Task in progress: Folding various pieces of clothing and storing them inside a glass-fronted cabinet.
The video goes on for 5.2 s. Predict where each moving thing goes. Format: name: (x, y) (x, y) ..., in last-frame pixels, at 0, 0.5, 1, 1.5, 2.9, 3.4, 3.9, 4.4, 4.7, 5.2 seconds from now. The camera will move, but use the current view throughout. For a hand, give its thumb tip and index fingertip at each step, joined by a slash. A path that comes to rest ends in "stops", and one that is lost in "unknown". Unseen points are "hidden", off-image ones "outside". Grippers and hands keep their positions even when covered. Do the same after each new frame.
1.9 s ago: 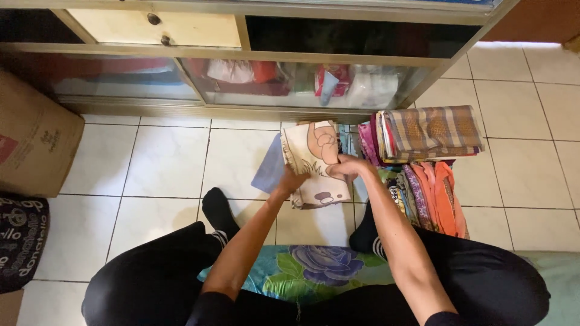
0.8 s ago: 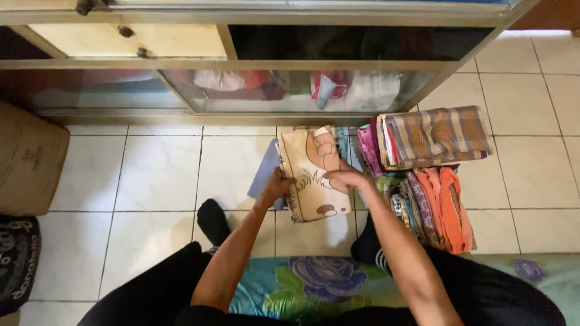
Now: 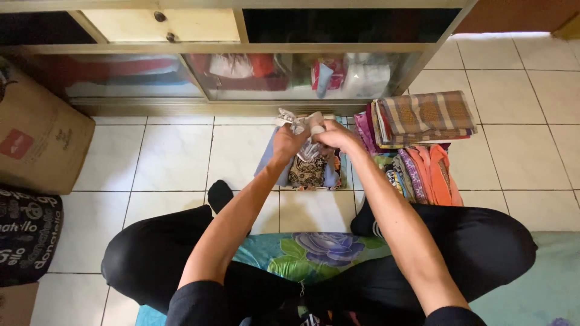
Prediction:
cream cartoon-print folded cloth: (305, 134) (302, 122) (290, 53) outside outside outside outside outside outside outside
left hand: (316, 131)/(295, 127) (306, 111)/(291, 109) (300, 48)/(284, 31) (248, 23)/outside outside outside outside outside outside outside
right hand: (311, 142)/(314, 133) (303, 113)/(310, 114) (317, 62)/(309, 50) (303, 30)/outside outside outside outside outside outside outside

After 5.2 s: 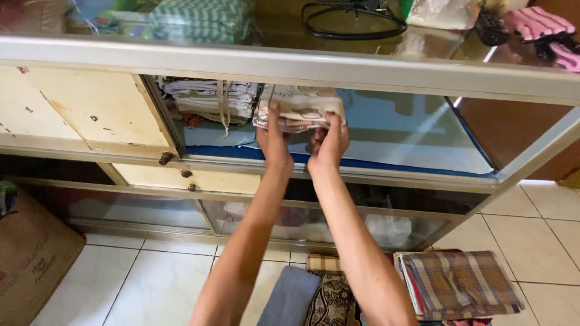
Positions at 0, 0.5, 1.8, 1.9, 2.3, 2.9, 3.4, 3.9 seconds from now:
cream cartoon-print folded cloth: (300, 106) (324, 115) (294, 100) (296, 100) (296, 97) (295, 98) (295, 99) (304, 108)
left hand: (281, 98)/(268, 103) (309, 148)/(315, 121) (274, 103)/(260, 83) (274, 104)/(264, 81) (277, 103)/(264, 81) (272, 99)/(268, 89) (277, 102)/(260, 93) (288, 113)/(257, 114)
right hand: (327, 114)/(328, 118) (324, 150)/(336, 117) (319, 106)/(324, 97) (314, 100)/(320, 102) (314, 102)/(322, 93) (319, 101)/(327, 88) (321, 104)/(330, 95) (328, 105)/(333, 111)

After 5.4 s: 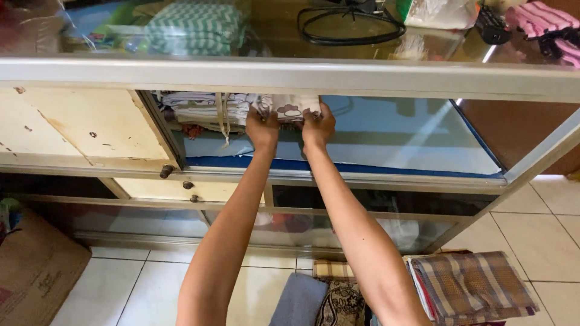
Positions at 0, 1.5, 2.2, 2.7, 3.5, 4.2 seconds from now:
cream cartoon-print folded cloth: (289, 107) (291, 107) (292, 106) (289, 105) (285, 120) hidden
left hand: (274, 111)/(266, 104) (262, 117)/(262, 125) (264, 118)/(265, 113) (266, 123)/(268, 124) (299, 200)/(307, 195) outside/(300, 322)
right hand: (308, 106)/(317, 100) (316, 112)/(322, 112) (325, 118)/(324, 109) (325, 120)/(323, 113) (347, 197)/(341, 191) outside/(328, 324)

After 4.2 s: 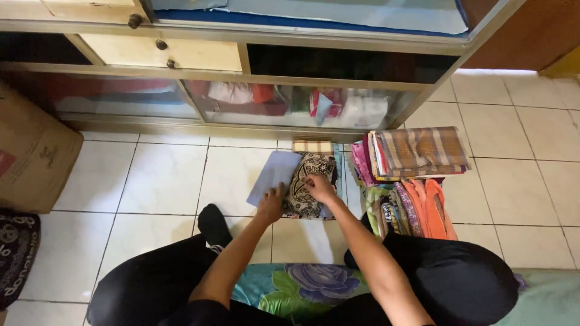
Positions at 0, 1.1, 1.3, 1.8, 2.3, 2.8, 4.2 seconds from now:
plain blue folded cloth: (275, 177) (316, 156) (312, 174) (319, 168) (310, 166) (306, 177) (312, 177)
left hand: (283, 208)/(280, 182) (295, 155)/(301, 141) (292, 191)/(291, 174) (322, 207)/(310, 176) (288, 154)/(282, 159) (258, 190)/(245, 181) (322, 190)/(314, 171)
right hand: (306, 184)/(303, 181) (356, 144)/(344, 145) (343, 162)/(336, 171) (303, 175)/(307, 164) (328, 169)/(334, 174) (330, 171)/(336, 171) (334, 171)/(338, 161)

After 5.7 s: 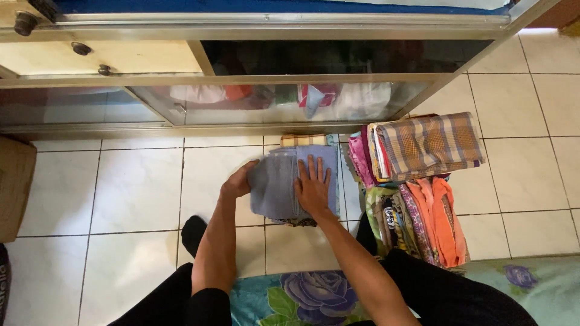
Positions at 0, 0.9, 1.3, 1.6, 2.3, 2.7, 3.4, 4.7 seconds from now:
plain blue folded cloth: (294, 182) (295, 182) (299, 186) (299, 187) (297, 189) (277, 184) (284, 179) (309, 179)
left hand: (262, 154)/(256, 161) (298, 173)/(294, 157) (289, 174)/(277, 165) (301, 189)/(300, 176) (315, 184)/(320, 184) (268, 178)/(258, 173) (268, 173)/(261, 163) (295, 198)/(286, 176)
right hand: (297, 177)/(299, 160) (301, 176)/(299, 161) (318, 176)/(317, 162) (320, 175)/(329, 174) (309, 174)/(330, 161) (286, 166)/(290, 167) (287, 197)/(304, 167) (281, 190)/(278, 175)

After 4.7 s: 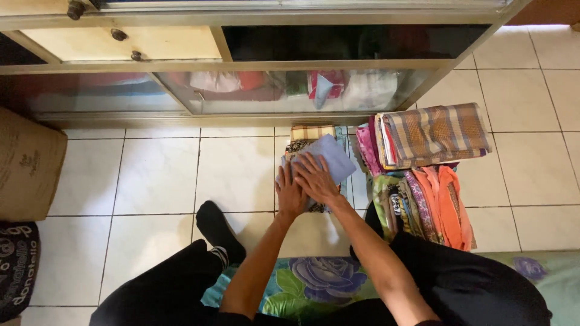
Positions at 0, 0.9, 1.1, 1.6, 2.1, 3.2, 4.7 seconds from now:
plain blue folded cloth: (321, 167) (315, 173) (315, 169) (309, 179) (306, 174) (307, 174) (306, 163)
left hand: (307, 186)/(299, 165) (292, 169)/(283, 175) (285, 161)/(273, 158) (308, 187)/(304, 165) (306, 173)/(295, 157) (294, 167)/(270, 159) (294, 182)/(284, 168)
right hand: (294, 176)/(292, 162) (335, 164)/(344, 162) (335, 168)/(346, 163) (291, 174)/(290, 157) (311, 158)/(316, 142) (316, 169)/(340, 151) (320, 155)/(326, 139)

